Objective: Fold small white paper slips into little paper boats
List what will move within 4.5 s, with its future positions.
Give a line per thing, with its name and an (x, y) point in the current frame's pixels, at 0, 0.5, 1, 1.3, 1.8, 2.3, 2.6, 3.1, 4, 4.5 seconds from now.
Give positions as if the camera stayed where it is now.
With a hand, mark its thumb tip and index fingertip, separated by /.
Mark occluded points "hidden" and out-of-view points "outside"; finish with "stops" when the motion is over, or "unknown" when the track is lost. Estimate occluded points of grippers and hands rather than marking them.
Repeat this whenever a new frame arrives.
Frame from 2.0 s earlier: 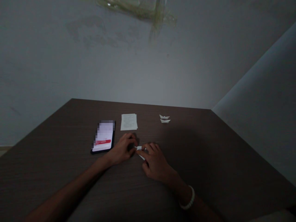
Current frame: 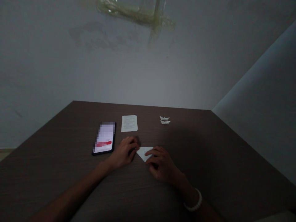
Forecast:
left hand: (135, 150)/(139, 151) (139, 158)/(143, 158) (139, 158)/(143, 157) (139, 159)/(143, 160) (138, 163)/(145, 160) (137, 164)/(146, 161) (138, 164)/(148, 161) (139, 163)/(144, 163) (138, 165)/(149, 161) (140, 164)/(146, 163)
right hand: (150, 165)/(146, 166) (152, 164)/(146, 160) (156, 158)/(149, 154) (155, 157)/(149, 157) (154, 157)/(150, 157) (154, 158)/(148, 156) (154, 157)/(149, 156) (153, 156)/(149, 154) (151, 155)/(149, 155) (150, 154)/(149, 153)

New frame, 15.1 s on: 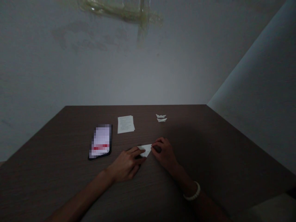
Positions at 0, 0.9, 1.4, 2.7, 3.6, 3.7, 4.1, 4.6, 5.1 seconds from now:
left hand: (137, 165)/(147, 161) (138, 165)/(147, 160) (138, 165)/(147, 160) (140, 153)/(142, 147) (139, 155)/(143, 147) (139, 155)/(143, 148) (140, 154)/(142, 148) (139, 154)/(143, 146) (139, 153)/(141, 151)
right hand: (153, 147)/(151, 147) (154, 146)/(152, 146) (149, 152)/(149, 146) (148, 153)/(149, 145) (147, 154)/(148, 145) (147, 154)/(147, 145) (148, 154)/(147, 146) (147, 154)/(147, 147) (147, 152)/(146, 151)

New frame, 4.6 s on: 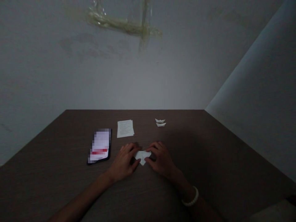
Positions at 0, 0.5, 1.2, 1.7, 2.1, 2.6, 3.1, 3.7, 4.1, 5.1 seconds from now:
left hand: (138, 159)/(142, 151) (138, 158)/(140, 156) (140, 157)/(142, 158) (140, 157)/(141, 159) (138, 160)/(143, 160) (138, 162)/(140, 163) (138, 162)/(143, 161) (138, 164)/(144, 161) (138, 163)/(143, 162) (139, 163)/(145, 160)
right hand: (147, 160)/(146, 152) (146, 158)/(145, 156) (143, 157)/(143, 157) (144, 158)/(143, 158) (145, 160)/(143, 161) (146, 161)/(144, 161) (149, 158)/(148, 159) (146, 156)/(149, 154) (148, 155)/(148, 154) (150, 154)/(151, 154)

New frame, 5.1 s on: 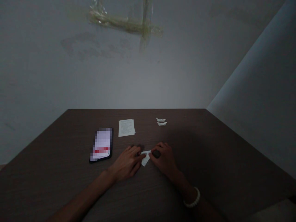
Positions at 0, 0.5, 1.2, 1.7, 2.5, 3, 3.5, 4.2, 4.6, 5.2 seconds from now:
left hand: (140, 162)/(146, 158) (139, 162)/(143, 161) (139, 162)/(143, 159) (139, 164)/(146, 160) (139, 164)/(140, 162) (137, 163)/(133, 166) (138, 165)/(139, 166) stops

